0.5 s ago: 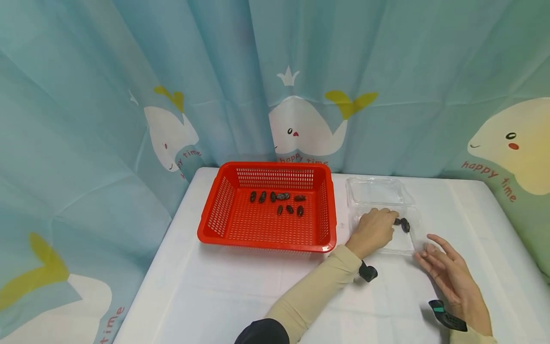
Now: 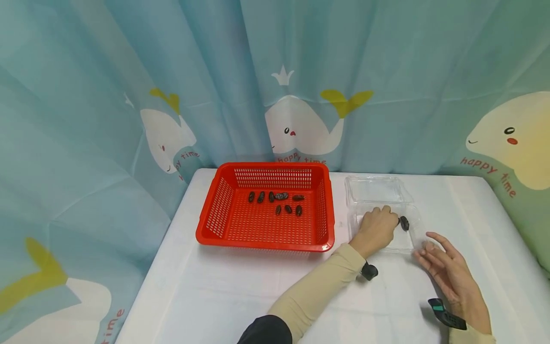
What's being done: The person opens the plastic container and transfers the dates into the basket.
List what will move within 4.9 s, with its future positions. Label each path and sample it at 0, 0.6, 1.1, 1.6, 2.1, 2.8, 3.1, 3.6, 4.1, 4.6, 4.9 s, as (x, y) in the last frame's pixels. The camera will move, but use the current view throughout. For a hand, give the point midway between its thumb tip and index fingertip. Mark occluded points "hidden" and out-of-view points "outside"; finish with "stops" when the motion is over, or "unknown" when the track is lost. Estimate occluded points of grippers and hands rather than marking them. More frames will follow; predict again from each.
dark brown date: (397, 221) (400, 223) (403, 230) (401, 229) (403, 231) (354, 214) (320, 202) (286, 191) (277, 199) (269, 206) (269, 206)
left hand: (393, 225) (394, 226) (398, 226) (398, 231) (402, 232) (355, 220) (322, 205) (287, 194) (272, 201) (267, 210) (266, 212)

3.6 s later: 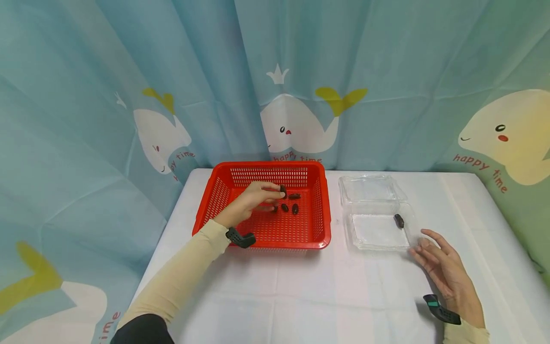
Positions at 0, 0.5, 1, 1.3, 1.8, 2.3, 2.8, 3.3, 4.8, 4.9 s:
dark brown date: (283, 190) (273, 198) (265, 205) stops
left hand: (283, 193) (268, 200) (263, 209) (263, 212) (261, 210) (258, 207) (268, 198) (296, 204) (382, 230) (385, 229)

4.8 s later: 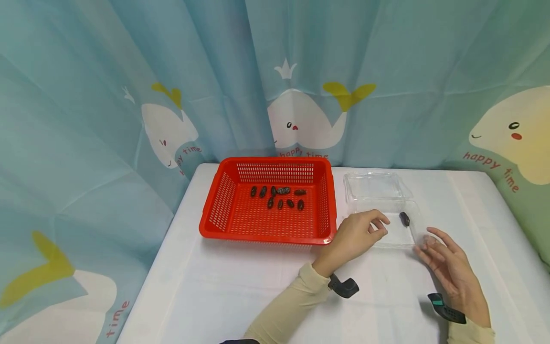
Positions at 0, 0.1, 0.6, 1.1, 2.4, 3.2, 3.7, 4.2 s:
dark brown date: (405, 219) (405, 219) (405, 219) (405, 219) (409, 223) (408, 221) (412, 218) (417, 220)
left hand: (388, 228) (392, 227) (405, 222) (409, 218) (410, 225) (410, 223) (416, 222) (423, 222)

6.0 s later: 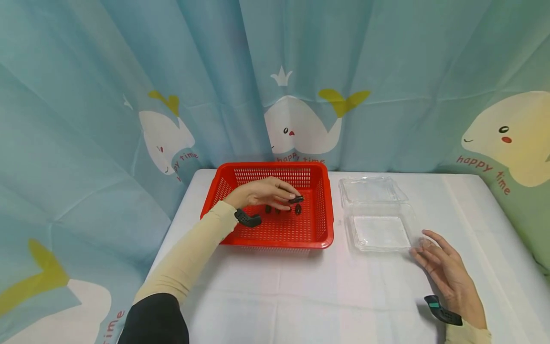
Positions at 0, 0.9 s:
dark brown date: (296, 200) (258, 204)
left hand: (296, 198) (259, 199)

